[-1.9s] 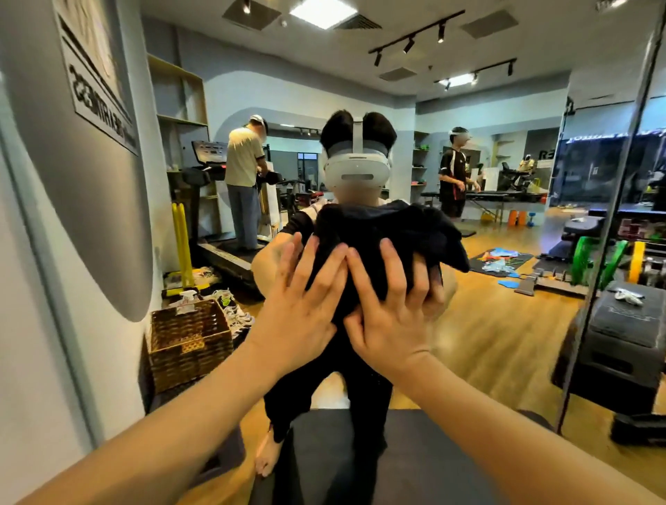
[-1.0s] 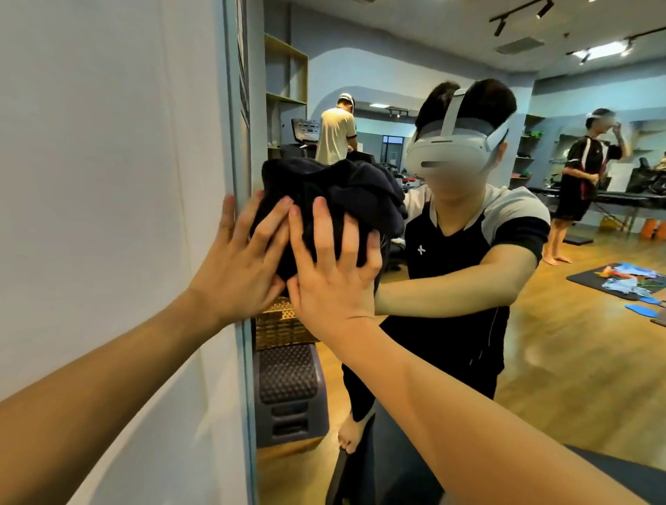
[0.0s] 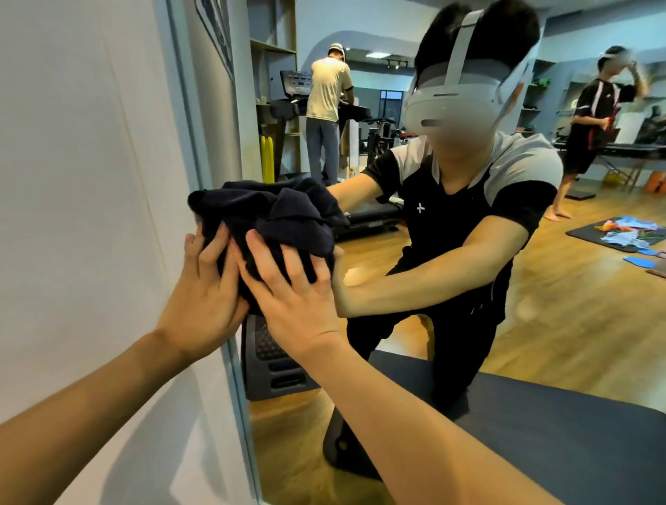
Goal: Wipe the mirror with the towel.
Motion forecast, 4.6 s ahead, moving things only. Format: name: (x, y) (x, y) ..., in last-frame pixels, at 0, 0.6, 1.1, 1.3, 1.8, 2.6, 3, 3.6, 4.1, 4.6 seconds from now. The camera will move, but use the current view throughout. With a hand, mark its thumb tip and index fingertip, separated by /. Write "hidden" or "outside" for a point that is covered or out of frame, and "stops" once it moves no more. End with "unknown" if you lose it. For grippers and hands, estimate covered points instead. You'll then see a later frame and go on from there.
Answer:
dark navy towel: (265, 234) (398, 234) (649, 255) outside outside outside outside (433, 302) (326, 282) (274, 280)
left hand: (255, 281)/(239, 231) (396, 291)/(370, 225) (625, 324)/(625, 249) outside outside outside (656, 401)/outside (369, 338)/(387, 295) (271, 319)/(278, 278) (234, 312)/(233, 274)
right hand: (268, 278)/(243, 246) (405, 283)/(384, 257) (642, 312)/(649, 270) outside outside outside outside (399, 352)/(407, 309) (304, 333)/(297, 289) (265, 326)/(247, 288)

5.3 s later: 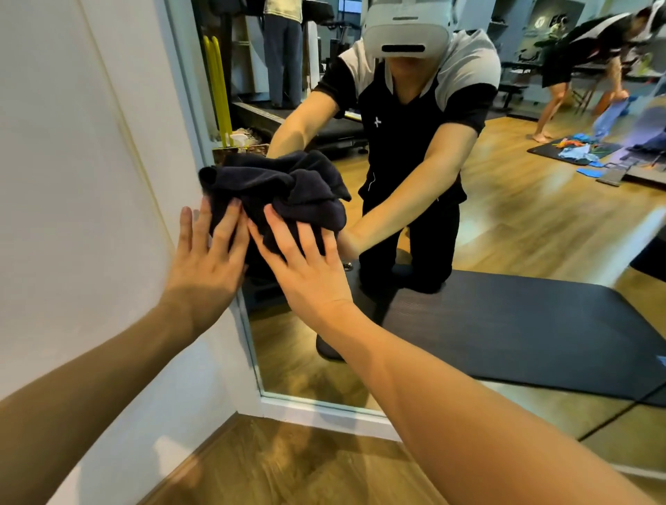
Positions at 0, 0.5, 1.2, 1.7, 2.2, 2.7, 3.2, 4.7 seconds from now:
dark navy towel: (273, 206) (353, 200) (636, 236) outside outside (594, 308) (424, 287) (357, 323)
left hand: (236, 254)/(233, 208) (324, 274)/(323, 208) (585, 295)/(604, 242) (664, 298)/outside (628, 342)/(643, 324) (529, 324)/(537, 310) (351, 308)/(371, 290) (338, 357)/(328, 334)
right hand: (292, 252)/(263, 221) (374, 255)/(360, 223) (662, 287)/(655, 259) outside outside (585, 349)/(558, 320) (409, 324)/(386, 304) (363, 353)/(347, 337)

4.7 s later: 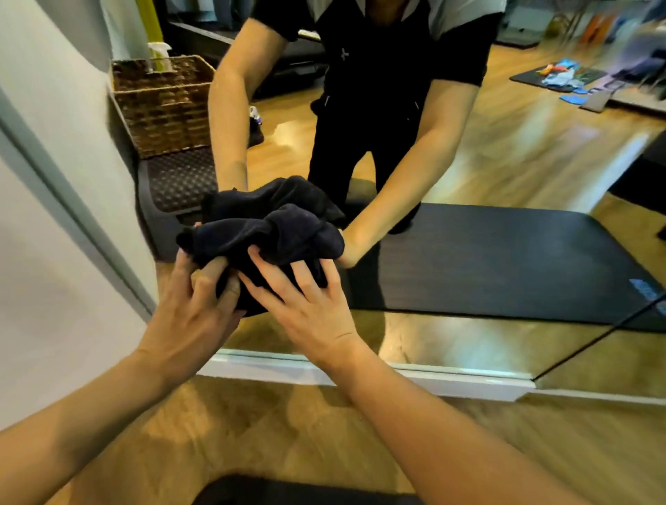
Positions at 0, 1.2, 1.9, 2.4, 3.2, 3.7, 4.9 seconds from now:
dark navy towel: (265, 245) (596, 312) (511, 320) (308, 298) (194, 301) (222, 333) (517, 363)
left hand: (241, 292)/(227, 263) (536, 331)/(546, 317) (443, 334)/(458, 319) (237, 317)/(255, 302) (129, 328)/(143, 310) (172, 379)/(185, 349) (464, 390)/(470, 379)
right hand: (271, 284)/(246, 262) (582, 333)/(572, 320) (493, 350)/(480, 328) (296, 333)/(280, 314) (174, 325)/(163, 316) (225, 362)/(209, 353) (525, 384)/(506, 377)

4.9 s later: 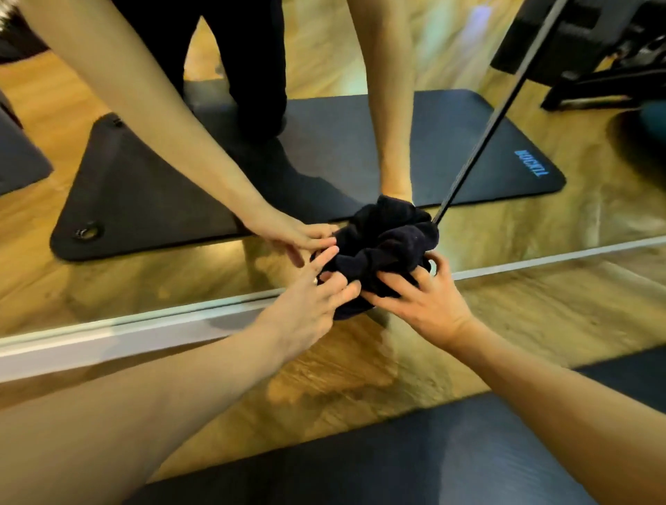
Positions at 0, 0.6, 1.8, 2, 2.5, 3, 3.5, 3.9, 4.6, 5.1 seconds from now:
dark navy towel: (380, 258) (394, 197) hidden hidden hidden hidden hidden hidden hidden hidden
left hand: (324, 308)/(334, 292) (340, 248)/(332, 242) unknown
right hand: (389, 280)/(366, 278) (424, 220)/(380, 219) unknown

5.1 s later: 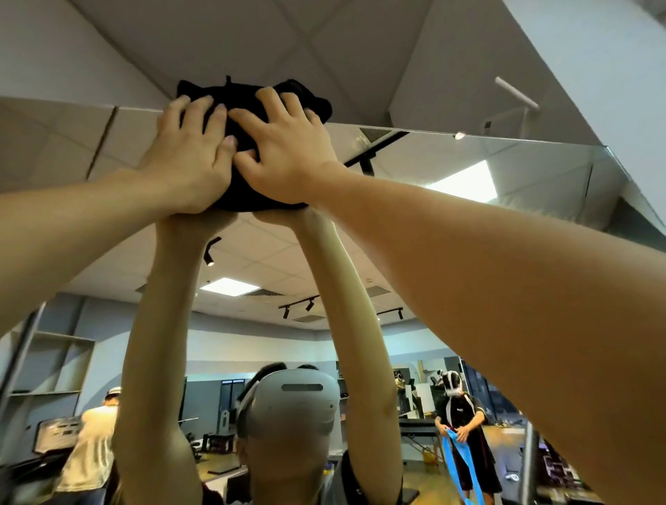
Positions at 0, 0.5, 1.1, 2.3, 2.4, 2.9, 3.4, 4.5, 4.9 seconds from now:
dark navy towel: (250, 141) (324, 142) (439, 146) (605, 175) (612, 183) (635, 210) (596, 206) (385, 196) (285, 192)
left hand: (227, 133)/(213, 102) (309, 136)/(291, 108) (438, 144)/(415, 118) (606, 178)/(573, 163) (615, 187)/(580, 171) (630, 223)/(598, 191) (583, 227)/(560, 187) (354, 224)/(339, 180) (247, 219)/(239, 174)
right hand: (240, 147)/(237, 112) (323, 147)/(315, 113) (450, 152)/(437, 121) (617, 185)/(592, 156) (624, 195)/(600, 164) (642, 223)/(612, 188) (604, 218)/(575, 184) (373, 214)/(362, 176) (261, 209)/(265, 171)

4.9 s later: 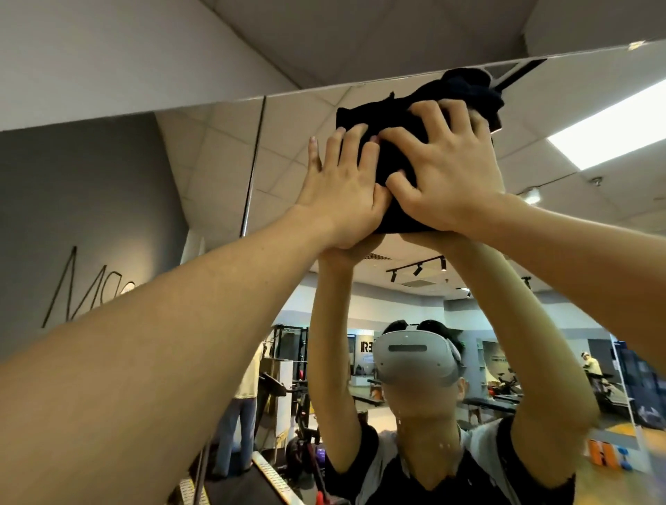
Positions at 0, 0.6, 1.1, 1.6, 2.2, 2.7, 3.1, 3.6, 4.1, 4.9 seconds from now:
dark navy towel: (411, 151) (304, 162) (300, 164) (279, 207) (284, 231) (317, 231) (377, 228) (478, 227) (651, 222) outside
left hand: (377, 180)/(367, 140) (275, 190)/(274, 154) (269, 195)/(266, 161) (249, 249)/(247, 207) (258, 267)/(251, 222) (294, 269)/(281, 222) (351, 273)/(335, 224) (463, 276)/(439, 219) (643, 275)/(589, 210) outside
right hand: (390, 169)/(391, 133) (283, 179)/(292, 149) (277, 187)/(288, 160) (262, 240)/(271, 203) (272, 263)/(276, 223) (310, 262)/(310, 223) (376, 263)/(370, 221) (490, 266)/(478, 216) (664, 264)/(637, 205) outside

